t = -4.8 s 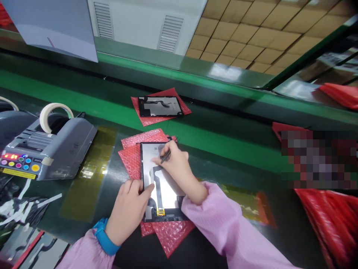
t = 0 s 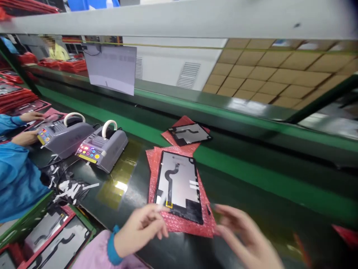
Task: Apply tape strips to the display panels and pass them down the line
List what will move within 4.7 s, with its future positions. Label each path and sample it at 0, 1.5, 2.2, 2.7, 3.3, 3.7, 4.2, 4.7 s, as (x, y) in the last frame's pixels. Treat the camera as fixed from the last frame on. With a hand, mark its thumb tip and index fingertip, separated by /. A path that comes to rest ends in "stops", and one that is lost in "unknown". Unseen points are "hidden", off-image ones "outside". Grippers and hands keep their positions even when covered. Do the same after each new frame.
display panel with white tabs: (178, 187) (179, 184) (204, 208) outside outside outside outside hidden
red bubble-wrap bag: (182, 223) (182, 223) (198, 267) outside outside (315, 248) (315, 248) hidden
left hand: (161, 223)/(167, 213) (159, 190)/(150, 196) (186, 210)/(171, 189) outside/(308, 227) outside unknown
right hand: (219, 225)/(216, 210) (198, 184)/(205, 193) (265, 220)/(250, 207) outside unknown

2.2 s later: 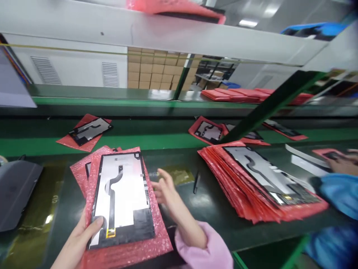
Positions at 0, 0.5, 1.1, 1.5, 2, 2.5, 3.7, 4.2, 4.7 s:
black tweezers: (196, 182) (234, 197) (312, 227) (331, 219) (355, 229) (259, 214) hidden hidden hidden
display panel with white tabs: (121, 198) (204, 164) (214, 180) (212, 173) (212, 173) hidden hidden hidden hidden
red bubble-wrap bag: (128, 252) (215, 210) (221, 215) (187, 175) (187, 175) hidden hidden hidden hidden
display panel with white tabs: hidden hidden (281, 172) (281, 172) (251, 171) (207, 181) (204, 183) (197, 180) (197, 180)
red bubble-wrap bag: hidden hidden hidden hidden (261, 215) (218, 220) (214, 218) stops
left hand: (104, 212)/(100, 197) (195, 182)/(181, 166) (199, 189)/(199, 186) (267, 201)/(265, 211) (255, 190)/(238, 174) (203, 188)/(193, 182) (187, 175)/(204, 183) (34, 238)/(57, 230) (63, 229)/(70, 222)
right hand: (161, 177)/(159, 172) (241, 206)/(234, 205) (306, 219)/(285, 211) (319, 214)/(300, 207) (309, 209)/(298, 202) (239, 206)/(244, 207) (225, 208)/(205, 197) unknown

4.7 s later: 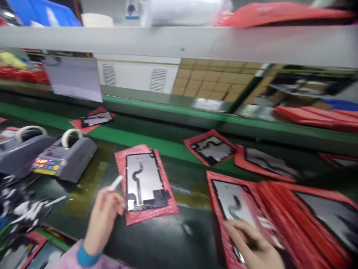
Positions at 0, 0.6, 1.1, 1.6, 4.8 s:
black tweezers: hidden (302, 226) (253, 216) (247, 212) (216, 198)
white tape strip: (116, 182) (269, 222) hidden hidden hidden
left hand: (111, 195)/(114, 192) outside/(265, 264) (231, 229)/(240, 231) (231, 230)/(239, 230) unknown
right hand: (222, 229)/(221, 229) (270, 217)/(265, 221) (242, 212)/(239, 217) (235, 209)/(238, 212) (204, 186)/(211, 194)

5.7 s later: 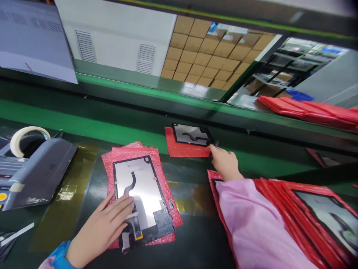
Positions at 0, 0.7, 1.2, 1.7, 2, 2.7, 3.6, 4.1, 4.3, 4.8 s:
black tweezers: (214, 149) (209, 127) (232, 263) (221, 212) (218, 200) (201, 199) (184, 261) (181, 261) (186, 267) (186, 251)
display panel: (192, 134) (183, 124) (194, 201) (143, 218) (149, 206) (149, 203) (143, 203) (145, 202) (144, 202) (141, 207)
red bubble-wrap bag: (187, 149) (179, 144) (142, 219) (99, 191) (113, 178) (105, 202) stops
white tape strip: (131, 216) (130, 173) (110, 166) (81, 195) (101, 185) (64, 252) outside outside outside (146, 258)
left hand: (124, 219)/(136, 208) (155, 197)/(143, 167) (149, 170)/(119, 148) (126, 205)/(92, 178) (128, 198)/(101, 172) (102, 222)/(86, 212) (129, 255)/(137, 231) (132, 257)/(145, 247) (131, 255)/(149, 250) outside
right hand: (215, 156)/(205, 149) (201, 131)/(202, 124) outside (223, 215)/(203, 198) (199, 191)/(198, 193) (185, 187)/(189, 195) (157, 240)/(164, 253) (153, 241)/(160, 255) (159, 239)/(164, 251) (151, 235)/(175, 235)

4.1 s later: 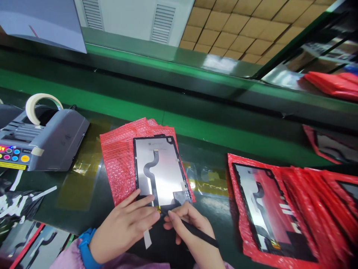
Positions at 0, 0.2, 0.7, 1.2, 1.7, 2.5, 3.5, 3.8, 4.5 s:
black tweezers: (196, 232) (201, 237) (212, 224) (167, 167) (162, 149) (234, 175) (243, 121) (245, 111) (214, 179)
display panel: (161, 176) (160, 176) (158, 179) (157, 178) (157, 176) (185, 184) (197, 90) (189, 102) (189, 102)
red bubble-wrap bag: (119, 169) (119, 169) (119, 169) (119, 169) (119, 169) (128, 201) (174, 91) (172, 101) (172, 101)
white tape strip: (147, 238) (154, 242) (163, 225) (147, 173) hidden hidden hidden hidden hidden
left hand: (145, 222)/(160, 216) (145, 220)/(163, 218) (161, 239)/(177, 246) (142, 194)/(150, 183) (138, 193)/(145, 183) (119, 206)/(121, 189) (128, 147)/(127, 135) (138, 193)/(150, 189) (137, 200)/(158, 194)
right hand: (168, 212)/(172, 224) (173, 211)/(177, 221) (172, 205)/(196, 208) (146, 169)/(161, 167) (154, 148)/(165, 146) (205, 160)/(218, 169) (208, 81)/(221, 88) (232, 102)/(222, 113) (197, 167)/(203, 172)

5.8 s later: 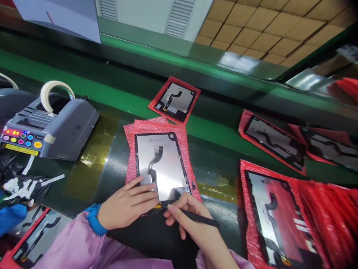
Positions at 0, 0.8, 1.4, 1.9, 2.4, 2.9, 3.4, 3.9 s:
black tweezers: (195, 217) (195, 216) (194, 218) (211, 215) (205, 206) (197, 195) (170, 168) (161, 160)
white tape strip: hidden hidden hidden (19, 167) (44, 175) (159, 207) (152, 192) (147, 175)
left hand: (143, 207)/(161, 205) (145, 206)/(158, 207) (148, 212)/(156, 208) (104, 204)/(115, 184) (46, 180)/(63, 185) (162, 229)/(171, 220) (150, 211)/(162, 203) (146, 193)/(151, 179)
right hand: (167, 204)/(174, 213) (168, 204)/(173, 212) (166, 204)/(173, 213) (197, 208)/(189, 205) unknown

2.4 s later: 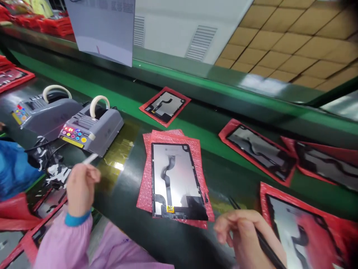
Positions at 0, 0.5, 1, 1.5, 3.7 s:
black tweezers: (217, 210) (210, 197) (185, 173) (177, 166) hidden
display panel: (176, 181) (176, 181) (175, 180) (175, 180) (197, 124)
red bubble-wrap bag: (201, 172) (201, 172) (201, 172) (201, 172) (186, 132)
white tape strip: (89, 159) (175, 201) (168, 190) (163, 176) hidden
left hand: (88, 164)/(97, 171) (174, 225)/(182, 220) (163, 209)/(174, 205) (159, 194)/(165, 183) (182, 109)/(179, 105)

